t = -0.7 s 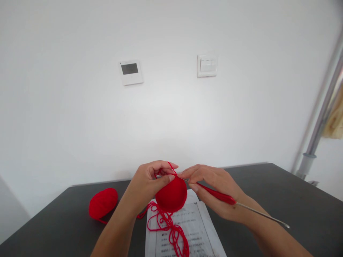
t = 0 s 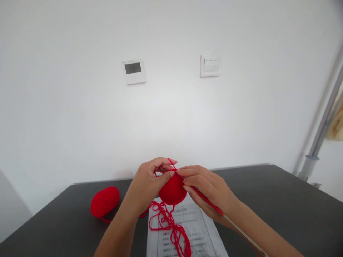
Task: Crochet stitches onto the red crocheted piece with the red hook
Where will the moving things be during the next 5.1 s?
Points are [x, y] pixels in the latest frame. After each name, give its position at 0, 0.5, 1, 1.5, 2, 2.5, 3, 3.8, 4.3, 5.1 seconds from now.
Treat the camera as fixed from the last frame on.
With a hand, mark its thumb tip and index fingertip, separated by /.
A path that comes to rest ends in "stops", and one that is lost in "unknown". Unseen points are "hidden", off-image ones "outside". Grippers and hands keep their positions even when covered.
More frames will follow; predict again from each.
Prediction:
red crocheted piece: [172, 188] [172, 189] [173, 190] [173, 186] [178, 189] [178, 189] [178, 183] [177, 182] [171, 180] [174, 195]
red-handled crochet hook: [215, 208] [222, 195] [225, 197] [212, 206] [210, 205] [214, 208] [208, 207] [208, 203] [219, 187] [221, 203]
left hand: [173, 171]/[177, 164] [174, 171]/[177, 164] [174, 171]/[177, 165] [170, 170]/[177, 164] [173, 173]/[182, 171] [182, 171]/[184, 161] [183, 167]/[182, 158] [180, 167]/[179, 157] [174, 167]/[179, 163] [181, 181]/[181, 174]
right hand: [185, 188]/[181, 187] [190, 183]/[187, 186] [192, 183]/[188, 186] [184, 187]/[179, 186] [184, 186]/[179, 183] [187, 186]/[183, 183] [187, 182]/[183, 179] [186, 180]/[182, 178] [192, 178]/[185, 177] [190, 190]/[182, 189]

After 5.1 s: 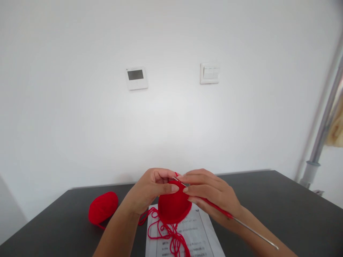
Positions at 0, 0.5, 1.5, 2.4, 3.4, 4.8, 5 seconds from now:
red crocheted piece: [174, 202] [173, 199] [180, 195] [166, 203] [154, 204] [168, 208] [174, 201]
red-handled crochet hook: [221, 211] [223, 210] [199, 221] [218, 209] [229, 203] [223, 222] [225, 210]
left hand: [182, 189]/[181, 181] [180, 179]/[184, 174] [183, 178]/[182, 163] [180, 190]/[183, 172] [168, 196]/[177, 183] [185, 196]/[183, 186] [186, 190]/[187, 176]
right hand: [191, 198]/[183, 196] [191, 196]/[182, 194] [182, 193]/[176, 190] [185, 195]/[179, 193] [194, 200]/[187, 200] [190, 201]/[179, 201] [192, 194]/[183, 194]

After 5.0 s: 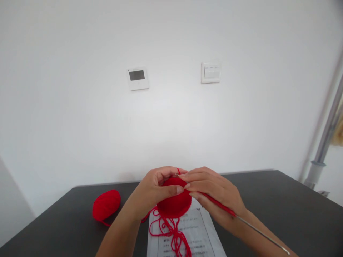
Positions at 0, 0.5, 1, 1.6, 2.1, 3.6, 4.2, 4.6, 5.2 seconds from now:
red crocheted piece: [174, 199] [176, 199] [173, 201] [176, 197] [176, 192] [171, 190] [176, 201] [178, 204] [180, 196]
red-handled crochet hook: [225, 208] [226, 194] [231, 193] [227, 199] [216, 210] [223, 195] [229, 205] [220, 219] [222, 211]
left hand: [186, 188]/[188, 175] [182, 183]/[183, 173] [178, 183]/[183, 180] [175, 180]/[186, 177] [180, 177]/[183, 168] [176, 177]/[182, 176] [181, 185]/[180, 187] [185, 191]/[182, 191] [182, 178]/[183, 166]
right hand: [192, 192]/[183, 192] [193, 186]/[188, 188] [198, 187]/[194, 192] [195, 186]/[190, 193] [188, 191]/[181, 188] [194, 187]/[186, 188] [194, 194]/[185, 195] [188, 196]/[182, 194] [192, 190]/[185, 189]

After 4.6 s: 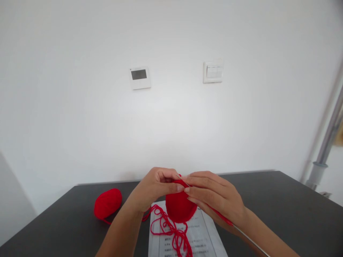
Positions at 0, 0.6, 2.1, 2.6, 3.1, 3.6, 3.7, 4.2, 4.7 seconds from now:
red crocheted piece: [180, 203] [182, 195] [171, 202] [159, 200] [158, 203] [156, 204] [156, 203] [166, 203] [175, 198]
red-handled crochet hook: [223, 218] [225, 210] [225, 206] [231, 206] [233, 202] [232, 204] [232, 202] [232, 209] [231, 207]
left hand: [187, 190]/[184, 190] [184, 177]/[185, 165] [184, 189]/[188, 170] [173, 189]/[184, 175] [172, 192]/[181, 179] [171, 194]/[180, 181] [172, 195]/[179, 182] [178, 192]/[179, 182] [183, 183]/[186, 171]
right hand: [191, 196]/[185, 193] [195, 189]/[188, 188] [193, 194]/[185, 191] [196, 195]/[188, 196] [199, 197]/[190, 197] [197, 199]/[190, 201] [199, 199]/[192, 200] [195, 197]/[188, 198] [196, 191]/[188, 193]

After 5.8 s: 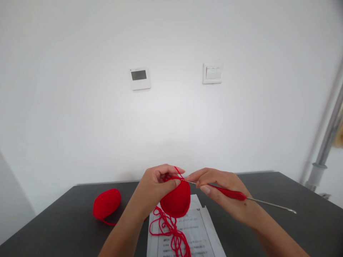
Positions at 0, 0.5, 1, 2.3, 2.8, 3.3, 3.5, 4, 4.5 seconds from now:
red crocheted piece: [175, 198] [179, 196] [181, 195] [171, 188] [173, 202] [174, 193] [174, 194] [178, 190] [176, 199]
red-handled crochet hook: [235, 195] [223, 203] [217, 213] [222, 189] [225, 207] [224, 207] [225, 205] [213, 209] [210, 219]
left hand: [181, 180]/[184, 174] [178, 180]/[191, 177] [187, 177]/[187, 167] [175, 176]/[181, 176] [179, 188]/[177, 189] [181, 183]/[183, 176] [182, 181]/[184, 167] [178, 176]/[182, 159] [186, 182]/[188, 168]
right hand: [201, 187]/[196, 193] [192, 187]/[186, 191] [190, 189]/[182, 182] [194, 180]/[187, 184] [193, 196]/[183, 195] [193, 192]/[183, 192] [194, 189]/[185, 190] [189, 185]/[185, 188] [186, 192]/[181, 190]

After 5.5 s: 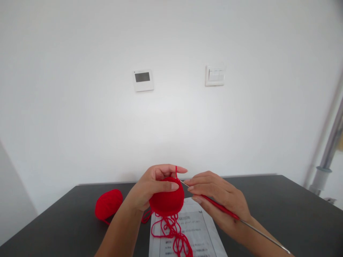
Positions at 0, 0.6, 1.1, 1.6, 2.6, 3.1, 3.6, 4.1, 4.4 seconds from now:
red crocheted piece: [167, 198] [160, 200] [161, 202] [159, 203] [176, 196] [176, 198] [178, 196] [182, 191] [178, 192]
red-handled crochet hook: [228, 212] [234, 213] [237, 212] [238, 213] [231, 207] [233, 197] [230, 202] [223, 207] [221, 213]
left hand: [181, 187]/[184, 172] [173, 191]/[180, 180] [174, 194]/[179, 184] [174, 195]/[177, 187] [183, 182]/[184, 175] [183, 184]/[184, 179] [180, 180]/[185, 183] [179, 180]/[188, 175] [179, 177]/[183, 173]
right hand: [196, 195]/[187, 195] [200, 202]/[189, 201] [200, 203]/[191, 204] [202, 207]/[193, 209] [198, 191]/[191, 193] [201, 190]/[197, 194] [198, 189]/[192, 194] [194, 187]/[188, 187] [193, 191]/[187, 189]

